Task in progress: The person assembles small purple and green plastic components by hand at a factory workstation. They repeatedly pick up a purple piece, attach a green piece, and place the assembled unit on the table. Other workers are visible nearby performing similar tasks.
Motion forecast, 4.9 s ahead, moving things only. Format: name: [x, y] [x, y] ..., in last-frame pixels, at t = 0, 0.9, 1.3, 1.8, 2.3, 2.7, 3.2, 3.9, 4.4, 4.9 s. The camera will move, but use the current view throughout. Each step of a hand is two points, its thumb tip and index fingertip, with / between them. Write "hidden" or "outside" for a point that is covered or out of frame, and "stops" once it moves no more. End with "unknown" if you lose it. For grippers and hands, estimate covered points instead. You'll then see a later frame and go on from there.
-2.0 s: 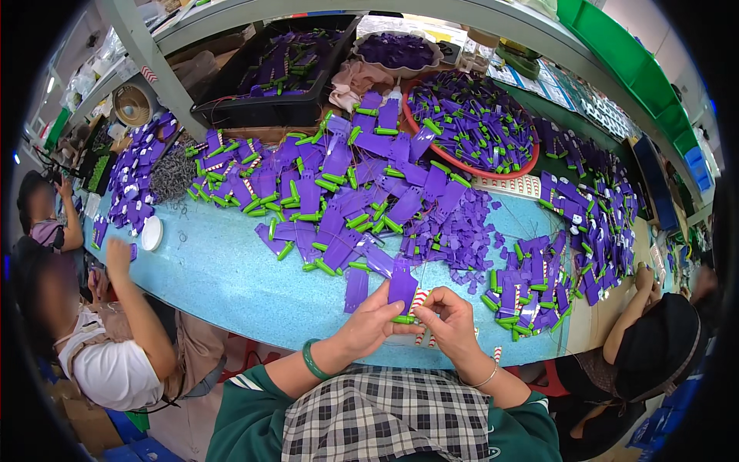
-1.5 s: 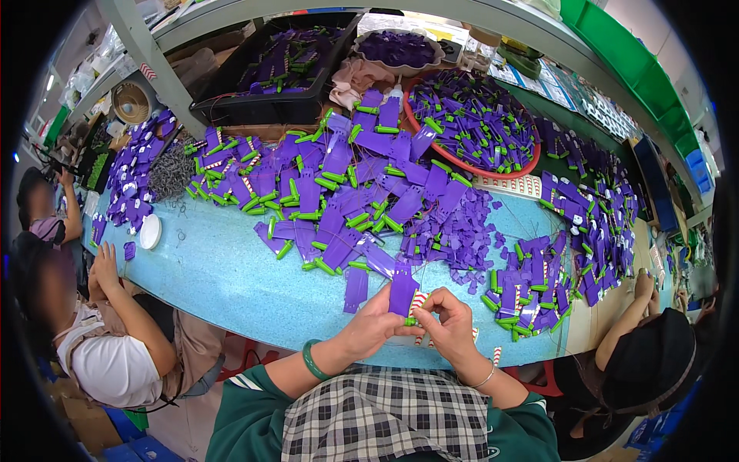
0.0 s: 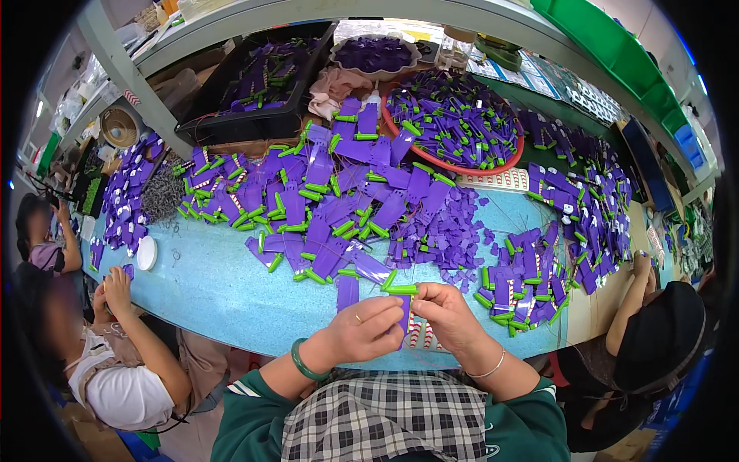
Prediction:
purple plastic panel with green tip: [402, 313] [425, 315] [440, 292] [433, 289] [430, 291] [419, 310] [393, 316] [318, 266] [417, 318] [415, 327]
narrow purple piece with green tip: hidden hidden hidden [389, 247] [391, 278] [399, 305] [414, 344] [338, 293] hidden hidden
small purple plastic cap: hidden hidden hidden hidden hidden hidden hidden [465, 289] [424, 312] [420, 322]
left hand: [392, 325]/[393, 331] [414, 320]/[413, 316] [400, 256]/[393, 250] [390, 260]/[383, 251] [385, 279]/[389, 271] [392, 310]/[399, 295] [409, 332]/[412, 324] [334, 267]/[338, 255] [420, 326]/[417, 317] [423, 332]/[419, 332]
right hand: [412, 304]/[409, 307] [431, 314]/[429, 310] [439, 303]/[435, 295] [437, 304]/[432, 287] [435, 307]/[434, 278] [430, 322]/[423, 299] [413, 349]/[409, 313] [470, 293]/[471, 289] [428, 321]/[433, 312] [422, 322]/[430, 318]

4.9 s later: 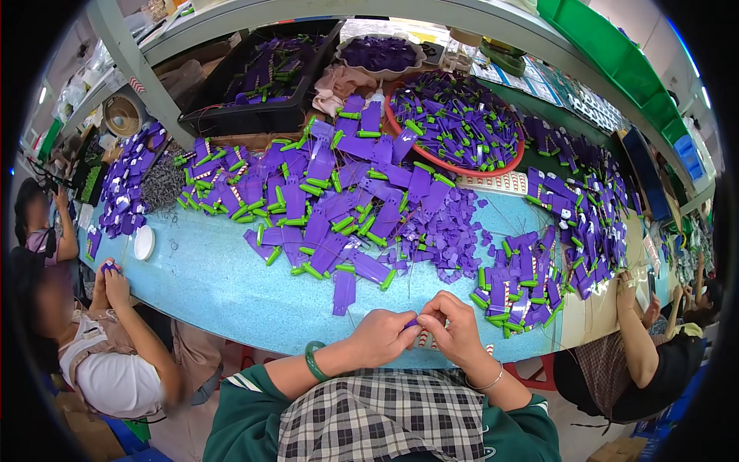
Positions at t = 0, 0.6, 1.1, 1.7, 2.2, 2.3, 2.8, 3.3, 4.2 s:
purple plastic panel with green tip: [410, 325] [519, 269] hidden hidden hidden hidden hidden hidden hidden
purple plastic panel with green tip: [372, 269] [375, 276] [371, 288] [388, 311] [384, 293] [388, 295] [390, 296] [390, 300] [394, 303]
red and white striped sticker: [410, 332] [410, 332] [407, 331] [414, 316] [417, 299] [410, 300] [407, 302] [406, 307] [408, 311]
left hand: [418, 329]/[414, 329] [375, 273]/[373, 261] [383, 301]/[379, 269] [401, 324]/[400, 324] [392, 303]/[398, 285] [390, 305]/[398, 282] [394, 309]/[406, 284] [399, 322]/[406, 297] [405, 320]/[412, 307]
right hand: [418, 320]/[425, 316] [517, 272]/[523, 259] [412, 328]/[413, 321] [421, 318]/[422, 312] [408, 310]/[413, 307] [402, 313]/[410, 312] [402, 313]/[409, 311] [401, 317]/[411, 315] [408, 311]/[418, 311]

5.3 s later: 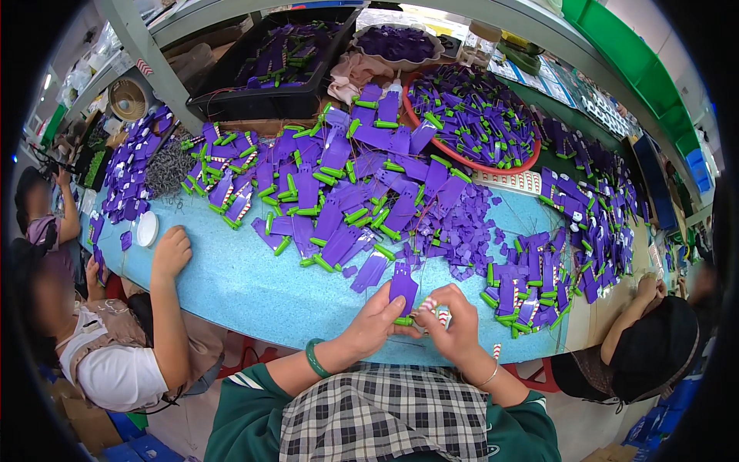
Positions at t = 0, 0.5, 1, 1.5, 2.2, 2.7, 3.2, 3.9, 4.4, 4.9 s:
purple plastic panel with green tip: [403, 293] [406, 297] [407, 296] [409, 300] [412, 305] [422, 324] [410, 315] [419, 329] [460, 281] [445, 291]
red and white striped sticker: [427, 305] [421, 305] [420, 306] [423, 308] [426, 310] [406, 331] hidden hidden [473, 285] [458, 294]
left hand: [403, 296]/[413, 287] [407, 303]/[420, 290] [408, 304]/[420, 290] [419, 318]/[423, 302] [417, 316]/[426, 307] [428, 324]/[426, 347] [402, 321]/[401, 324] [405, 326]/[408, 327] [404, 245]/[401, 237] [399, 237]/[401, 232]
right hand: [419, 313]/[428, 306] [419, 312]/[426, 307] [418, 313]/[426, 307] [420, 310]/[430, 311] [419, 311]/[431, 293] [416, 314]/[407, 315] [426, 302]/[419, 298] [428, 343]/[429, 357] [456, 295]/[454, 285] [444, 306]/[441, 296]

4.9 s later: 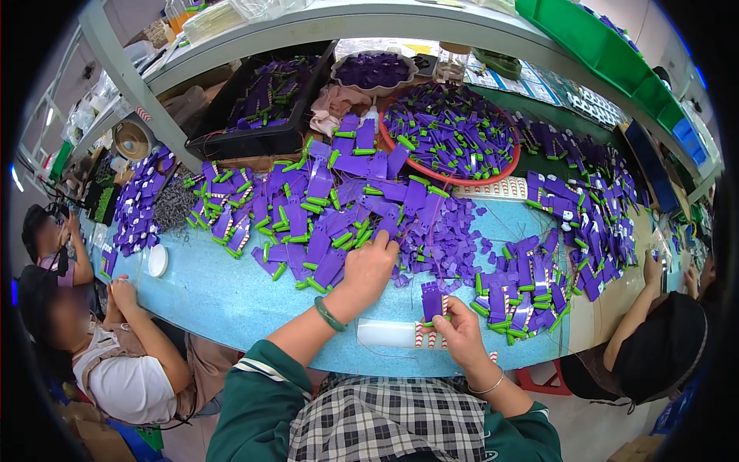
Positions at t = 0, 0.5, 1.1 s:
purple plastic panel with green tip: [433, 304] [430, 304] [414, 319]
red and white striped sticker: [446, 305] [443, 304] [422, 316]
narrow purple piece with green tip: hidden [361, 272] [394, 311]
left hand: [386, 256]/[387, 252] [363, 264]/[359, 259] [386, 321]/[390, 308]
right hand: [433, 318]/[429, 309] [436, 317]/[431, 298] [426, 329]/[413, 309]

